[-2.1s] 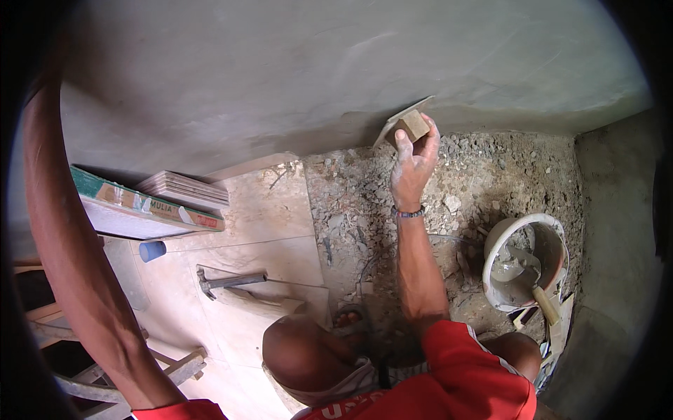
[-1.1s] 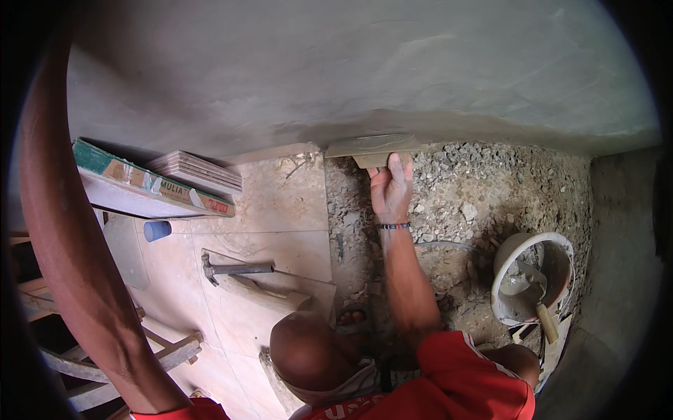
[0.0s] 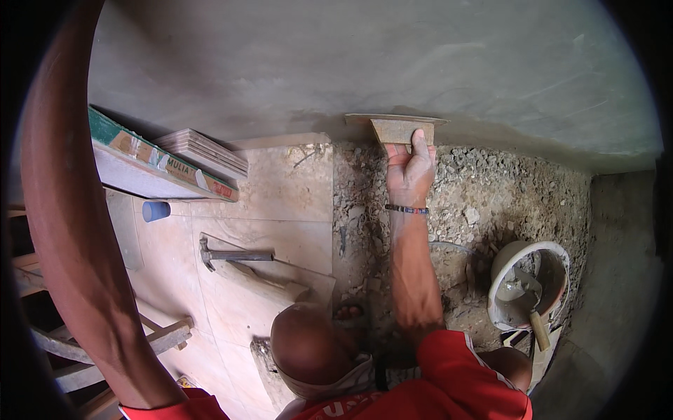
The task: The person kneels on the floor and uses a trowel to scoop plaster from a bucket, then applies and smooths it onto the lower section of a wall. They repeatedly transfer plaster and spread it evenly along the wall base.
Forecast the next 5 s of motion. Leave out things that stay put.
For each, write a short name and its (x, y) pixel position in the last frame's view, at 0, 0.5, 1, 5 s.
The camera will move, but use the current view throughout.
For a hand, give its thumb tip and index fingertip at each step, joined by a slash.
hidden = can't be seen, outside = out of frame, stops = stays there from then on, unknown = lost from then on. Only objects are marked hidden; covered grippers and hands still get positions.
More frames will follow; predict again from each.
wooden plastering float: (401, 126) (424, 157) (429, 113) (355, 120)
left hand: (277, 274)/(262, 254) (284, 276)/(273, 258) (291, 286)/(280, 269) unknown
right hand: (421, 133)/(426, 128) (442, 161)/(447, 150) (465, 124)/(470, 112) (345, 137)/(367, 123)

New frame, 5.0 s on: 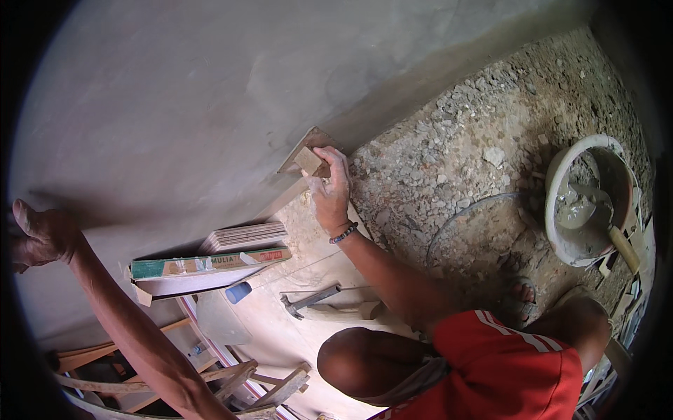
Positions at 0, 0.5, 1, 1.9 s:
wooden plastering float: (307, 155) (424, 100) (279, 186) (300, 171)
right hand: (311, 173)/(318, 151) (413, 114)/(428, 96) (283, 200)/(288, 178) (304, 187)/(307, 165)

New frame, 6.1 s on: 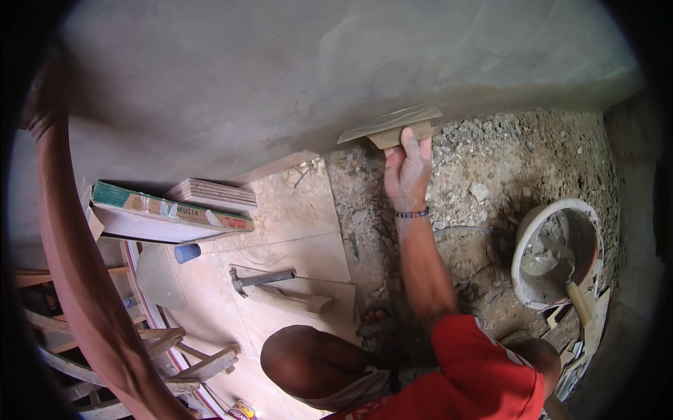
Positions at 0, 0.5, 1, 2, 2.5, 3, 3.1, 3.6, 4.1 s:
wooden plastering float: (393, 127) (407, 151) (357, 108) (460, 110) (462, 127) (448, 72) (478, 98) (494, 109) (521, 114)
right hand: (410, 131)/(422, 115) (420, 153)/(423, 142) (373, 112)/(383, 100) (474, 120)/(480, 101) (474, 126)/(476, 120) (466, 91)/(479, 69) (491, 111)/(499, 90) (503, 110)/(509, 106) (516, 115)/(528, 106)

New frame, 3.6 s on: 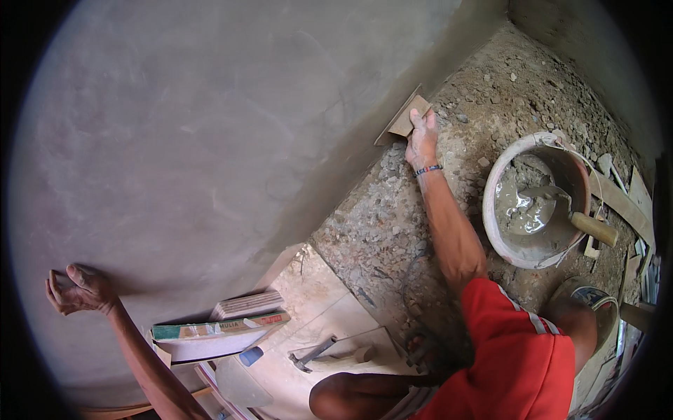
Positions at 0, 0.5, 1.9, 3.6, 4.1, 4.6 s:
wooden plastering float: (405, 115) (418, 108) (362, 163) (286, 235) (371, 137) (285, 273)
right hand: (411, 111)/(417, 101) (411, 115)/(421, 94) (367, 176)/(369, 160) (294, 244)/(291, 228) (366, 146)/(375, 125) (290, 282)/(285, 256)

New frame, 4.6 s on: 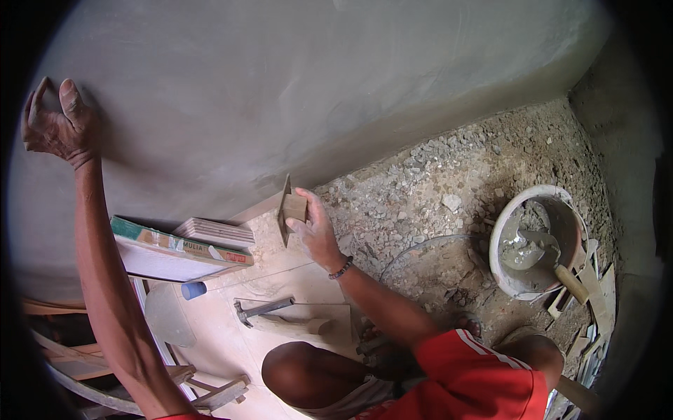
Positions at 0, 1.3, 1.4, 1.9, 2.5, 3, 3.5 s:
wooden plastering float: (290, 209) (425, 305) (427, 275) (366, 220) (403, 226) (430, 225) (384, 228)
paintbrush with red-tipped handle: hidden hidden hidden hidden (545, 367) (577, 380) (525, 122)
right hand: (292, 220)/(298, 192) (425, 255)/(396, 248) (450, 242)/(424, 233) (634, 236)/(631, 222) (537, 361)/(540, 361) (593, 387)/(587, 388) (552, 130)/(542, 121)

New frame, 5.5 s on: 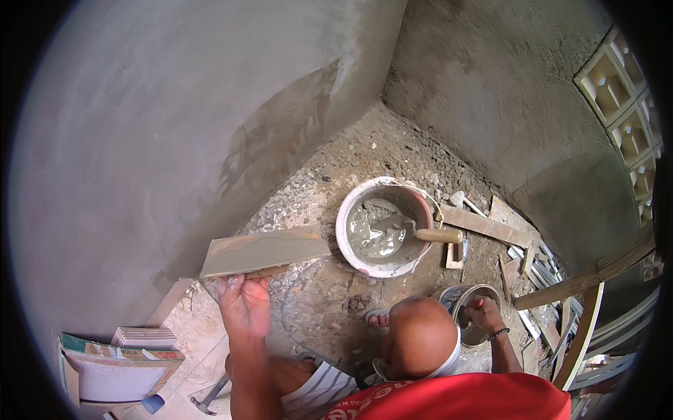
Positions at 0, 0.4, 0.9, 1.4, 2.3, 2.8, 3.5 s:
wooden plastering float: (263, 253) (261, 250) (244, 259) (228, 268) (222, 263) (201, 280) (210, 271)
paintbrush with red-tipped handle: (471, 309) (504, 302) (314, 135) (373, 82) (305, 128) (255, 165) (284, 149)
left hand: (239, 271)/(226, 251) (239, 269)/(225, 250) (226, 279)/(211, 262) (213, 289)/(198, 269) (206, 286)/(192, 270) (184, 305)/(181, 282) (190, 294)/(187, 270)
right hand: (470, 310)/(472, 311) (504, 296)/(503, 298) (346, 144)/(342, 131) (373, 90)/(373, 85) (305, 147)/(304, 143) (273, 175)/(272, 173) (296, 166)/(295, 163)

